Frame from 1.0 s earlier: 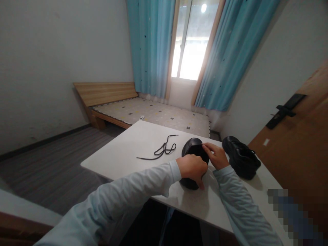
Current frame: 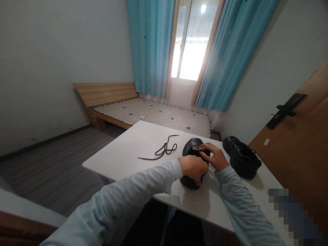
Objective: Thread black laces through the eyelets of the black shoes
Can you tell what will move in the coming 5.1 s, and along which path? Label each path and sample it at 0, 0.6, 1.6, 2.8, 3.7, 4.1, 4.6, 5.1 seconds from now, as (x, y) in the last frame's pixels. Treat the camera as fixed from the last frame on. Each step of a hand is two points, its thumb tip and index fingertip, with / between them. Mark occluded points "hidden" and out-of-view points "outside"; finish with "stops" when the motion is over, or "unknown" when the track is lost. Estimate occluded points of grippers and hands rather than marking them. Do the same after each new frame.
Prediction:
black shoelace: (165, 150) (165, 150) (176, 145) (174, 149) (162, 148) (162, 147) (163, 147) (165, 147)
right hand: (201, 152)/(200, 152) (200, 154)/(200, 154) (202, 151)/(203, 153) (200, 146)/(197, 147) (193, 145)/(192, 144) (193, 145)/(193, 144) (194, 145)/(192, 143) (194, 142)/(193, 143)

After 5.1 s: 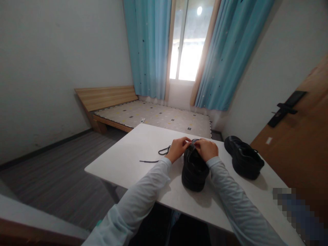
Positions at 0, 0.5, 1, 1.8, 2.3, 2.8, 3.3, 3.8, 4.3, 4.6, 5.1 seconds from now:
black shoelace: (165, 151) (166, 151) (167, 151) (169, 152) (169, 151) (171, 152) (171, 152) (171, 152) (173, 152) (173, 152) (176, 152)
left hand: (191, 144)/(192, 143) (195, 144)/(197, 144) (196, 145)/(198, 144) (198, 143)/(197, 144) (199, 140)/(199, 141) (206, 146)/(208, 146) (205, 148)/(207, 150) (206, 147)/(207, 149) (207, 148)/(207, 149) (208, 148)/(207, 147) (189, 140)/(187, 141)
right hand: (195, 145)/(194, 146) (196, 144)/(196, 145) (201, 141)/(200, 143) (206, 139)/(201, 142) (207, 148)/(208, 147) (209, 150)/(210, 149) (209, 150)/(212, 150) (208, 147)/(212, 150) (207, 152)/(213, 153) (208, 151)/(213, 153) (209, 152)/(214, 154)

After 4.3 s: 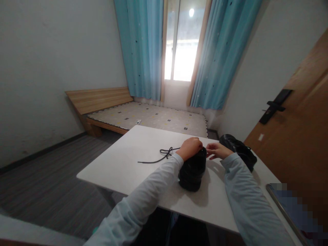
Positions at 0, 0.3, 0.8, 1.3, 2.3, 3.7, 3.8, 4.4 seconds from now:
black shoelace: (168, 152) (168, 153) (171, 153) (169, 154) (172, 152) (205, 143) stops
left hand: (201, 147)/(202, 149) (203, 148)/(202, 147) (183, 141)/(182, 141) (147, 164)/(149, 159) (150, 140)/(150, 140) (206, 139)/(205, 140) (208, 139)/(206, 141) (209, 142)/(206, 143)
right hand: (201, 151)/(207, 152) (202, 150)/(208, 152) (203, 151)/(209, 153) (205, 151)/(210, 152) (214, 139)/(218, 141) (208, 135)/(208, 137) stops

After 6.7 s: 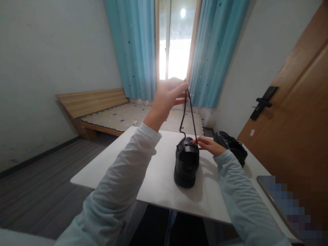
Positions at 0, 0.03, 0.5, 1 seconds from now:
black shoelace: (188, 114) (188, 114) (187, 113) (186, 108)
left hand: (190, 86)/(188, 87) (189, 85)/(187, 86) (184, 79)/(181, 82) (186, 67)/(184, 72)
right hand: (197, 145)/(193, 144) (197, 144)/(194, 144) (201, 138)/(201, 138) (198, 142)/(197, 135)

